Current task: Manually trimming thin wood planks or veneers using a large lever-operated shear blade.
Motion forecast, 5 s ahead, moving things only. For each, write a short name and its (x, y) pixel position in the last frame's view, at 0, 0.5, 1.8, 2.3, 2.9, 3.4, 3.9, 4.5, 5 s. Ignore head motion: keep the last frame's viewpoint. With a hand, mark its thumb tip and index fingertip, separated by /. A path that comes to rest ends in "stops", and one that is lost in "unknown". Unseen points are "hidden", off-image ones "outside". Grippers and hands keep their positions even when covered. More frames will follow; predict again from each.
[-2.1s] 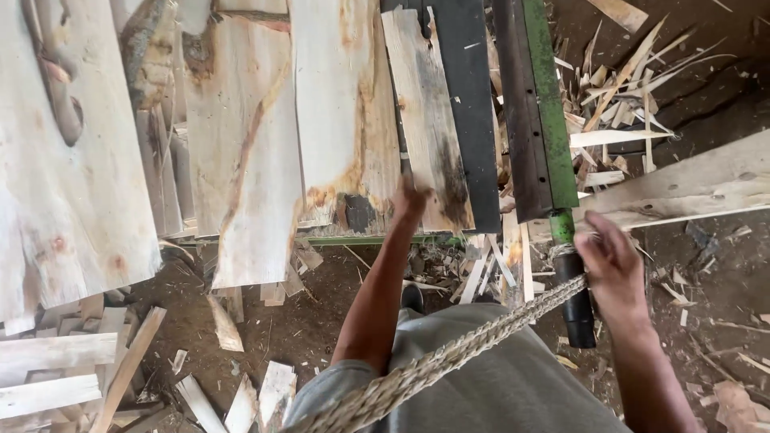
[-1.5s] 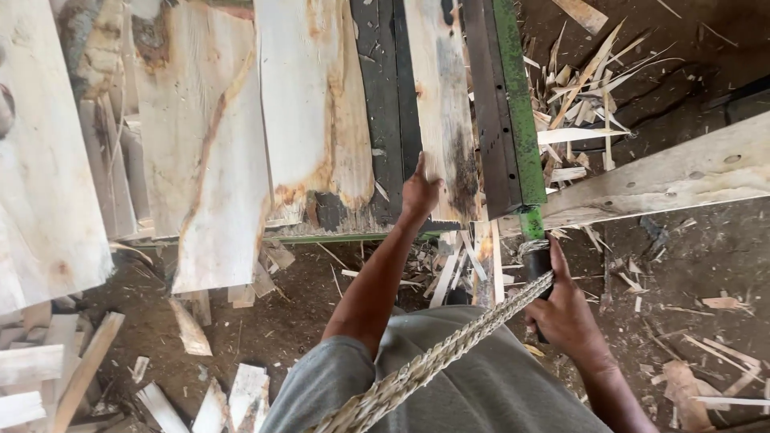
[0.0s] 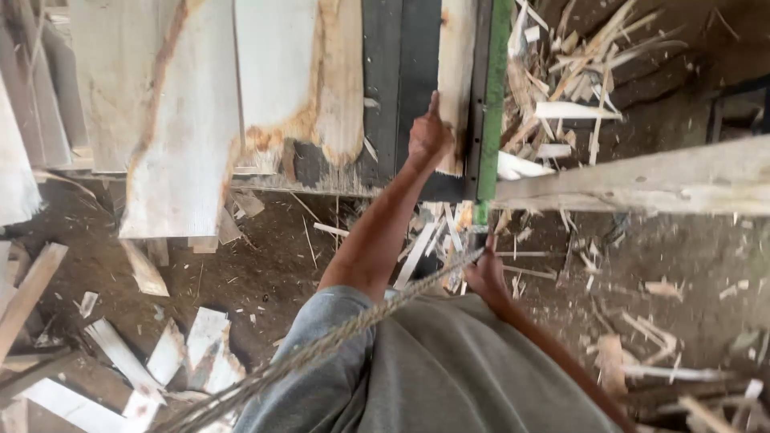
green lever shear blade with black handle: (488, 108) (521, 112) (555, 140) (504, 110) (510, 153) (436, 175) stops
short veneer strip with dark stain: (456, 78) (447, 88) (351, 121) (353, 117) (329, 136) (291, 202) (179, 275) hidden hidden
braided rope: (337, 337) (359, 344) (439, 358) (377, 330) (232, 263) hidden hidden hidden hidden
left hand: (447, 126)/(432, 92) (441, 144)/(436, 129) (409, 128)/(406, 126) (419, 124)/(416, 122) (366, 170)/(365, 173) (317, 224)/(312, 212) (166, 293)/(174, 273) (86, 354)/(112, 341) (215, 274)/(226, 263)
right hand: (476, 266)/(492, 247) (494, 269)/(518, 230) (527, 280)/(535, 252) (495, 270)/(510, 249) (513, 263)/(516, 243) (385, 257)/(387, 236) (320, 283)/(311, 271) outside (324, 270)/(333, 253)

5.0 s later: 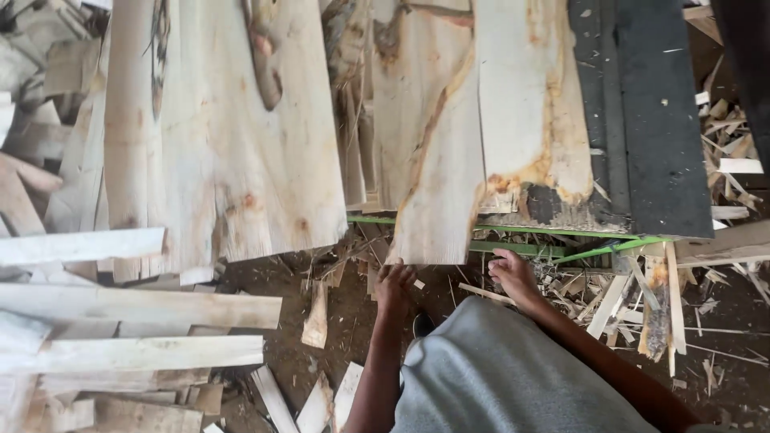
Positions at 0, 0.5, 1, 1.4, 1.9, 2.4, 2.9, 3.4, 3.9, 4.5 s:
long pale veneer plank with a knot: (515, 84) (515, 84) (521, 96) (538, 112) (591, 134) (549, 123) (540, 108) (537, 102) (548, 74) (591, 29)
tapered veneer piece with brown edge: (443, 180) (432, 194) (444, 233) (443, 223) (407, 175) (398, 199) (310, 106) (239, 101) (334, 91) (334, 91)
left hand: (398, 261)/(398, 257) (374, 265)/(372, 271) (392, 313)/(387, 283) (393, 290)/(392, 282) (321, 198)/(319, 199) (443, 166)/(431, 149) (384, 97)/(376, 91) (239, 10)/(240, 9) (497, 164)/(484, 136) (571, 125)/(562, 135)
right hand: (490, 262)/(493, 251) (518, 226)/(528, 214) (523, 222)/(550, 208) (559, 213)/(566, 212) (647, 230)/(668, 225) (511, 149)/(518, 114) (506, 151)/(509, 122) (505, 157)/(508, 129) (538, 220)/(555, 183) (670, 183)/(666, 182)

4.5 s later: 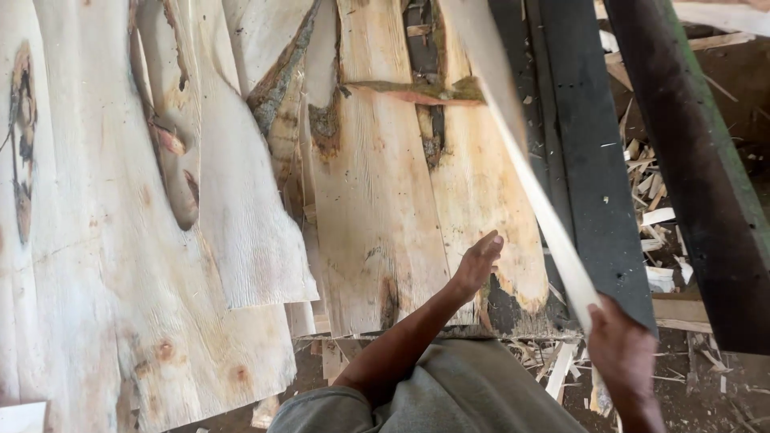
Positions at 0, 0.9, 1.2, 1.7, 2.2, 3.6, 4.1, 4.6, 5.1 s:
green lever shear blade with black handle: (698, 180) (698, 180) (698, 180) (698, 180) (698, 180) (717, 242) (717, 243) outside outside
long pale veneer plank with a knot: (517, 150) (504, 194) (514, 195) (550, 251) (581, 280) (564, 207) (571, 203) (549, 244) (547, 272)
braided rope: hidden hidden hidden hidden (699, 262) outside outside outside outside
left hand: (500, 239)/(493, 233) (507, 301)/(508, 283) (521, 303)/(515, 300) (541, 382)/(528, 347) (552, 398)/(545, 369) (558, 293)/(537, 271) (561, 301)/(546, 279) (539, 333)/(526, 311) (538, 367)/(520, 335)
right hand: (596, 311)/(593, 305) (542, 307)/(534, 298) (554, 343)/(544, 333) (575, 401)/(570, 392) (634, 422)/(620, 396) (695, 399)/(691, 369) (655, 399)/(657, 375) (669, 411)/(667, 393) (695, 420)/(673, 389)

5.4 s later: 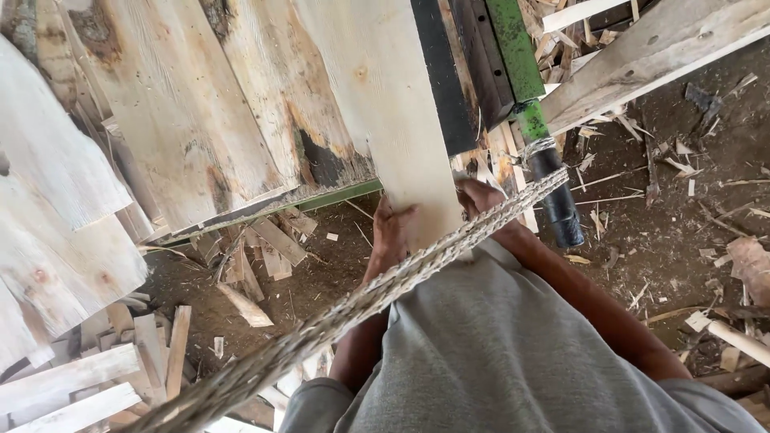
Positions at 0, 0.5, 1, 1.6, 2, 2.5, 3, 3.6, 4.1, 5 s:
green lever shear blade with black handle: (500, 63) (500, 63) (500, 63) (500, 63) outside outside outside outside outside (431, 17)
long pale veneer plank with a knot: (383, 102) (381, 78) (414, 43) (387, 54) (401, 57) (412, 58) (439, 50) (437, 37) (436, 39) (423, 29)
braided rope: (367, 301) (367, 301) (367, 301) (367, 301) (301, 300) (387, 297) (422, 295) (431, 299) (462, 298) (462, 311)
left hand: (418, 206)/(407, 185) (425, 186)/(377, 167) (438, 131)/(435, 113) (408, 161)/(377, 126) (417, 185)/(386, 154) (426, 189)/(397, 153) (433, 129)/(411, 98) (440, 101)/(415, 72) (437, 88)/(411, 59) (428, 84)/(405, 42)
right hand: (461, 196)/(455, 171) (445, 223)/(444, 195) (457, 218)/(455, 178) (597, 175)/(558, 172) (551, 205)/(549, 165) (548, 205)/(552, 170) (547, 207)/(562, 157) (547, 208)/(558, 157) (549, 206)/(556, 155) (524, 191)/(529, 168)

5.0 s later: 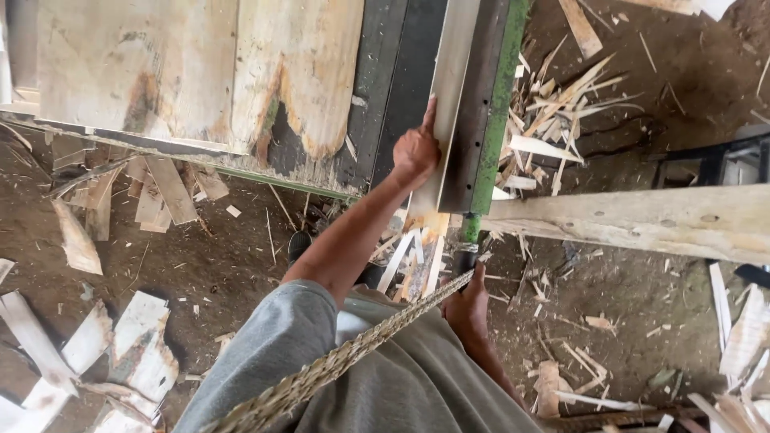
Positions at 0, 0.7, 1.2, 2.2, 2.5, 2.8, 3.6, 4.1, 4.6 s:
green lever shear blade with black handle: (486, 108) (480, 113) (481, 117) (495, 105) (495, 106) (489, 111) (463, 131) (471, 118) (472, 128)
long pale veneer plank with a knot: (448, 96) (444, 98) (390, 112) (326, 98) (265, 110) (172, 46) (205, 10) outside outside
braided rope: (343, 355) (360, 355) (359, 349) (403, 333) (401, 336) (383, 333) (303, 322) (304, 325) (263, 319)
left hand: (425, 141)/(428, 95) (425, 142)/(421, 97) (372, 154)/(368, 127) (342, 113)/(322, 69) (307, 107)/(303, 55) (222, 63)/(251, 17) (227, 34)/(263, 5) outside outside
right hand: (455, 277)/(467, 260) (437, 285)/(462, 267) (443, 288)/(457, 270) (450, 290)/(474, 277) (449, 289)/(477, 272) (443, 286)/(470, 264) (429, 289)/(444, 277) (438, 292)/(459, 259) (437, 285)/(456, 258)

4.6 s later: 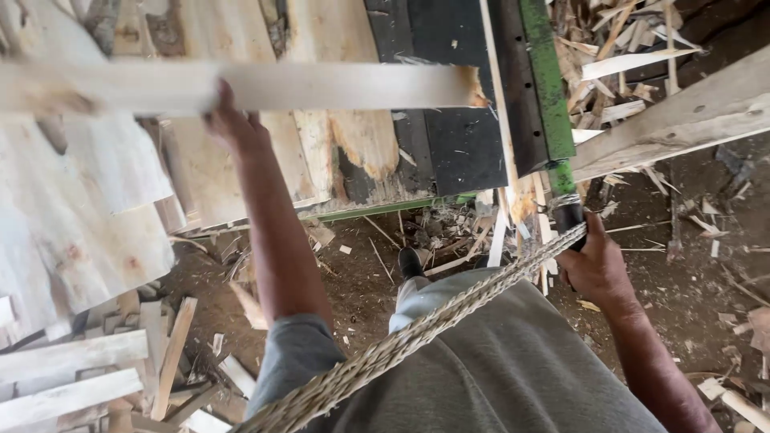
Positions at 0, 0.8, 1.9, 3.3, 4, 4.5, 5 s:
green lever shear blade with black handle: (533, 90) (518, 90) outside stops
long pale veneer plank with a knot: (229, 88) (291, 140) (238, 286) hidden hidden hidden hidden
narrow veneer offcut with ragged orange edge: hidden hidden hidden (556, 47) (552, 27) outside (439, 1)
braided rope: (415, 334) (377, 331) hidden hidden (526, 250) stops
left hand: (220, 82)/(203, 80) (294, 130)/(292, 135) (250, 288)/(245, 289) (496, 107)/(472, 84) (491, 122)/(471, 101) (517, 43)/(499, 24) (443, 94)/(439, 56)
right hand: (563, 252)/(572, 218) (535, 246)/(550, 225) (442, 238)/(441, 228) (492, 151)/(496, 140) (547, 151)/(546, 133) (635, 77)/(644, 32) (542, 117)/(535, 82)

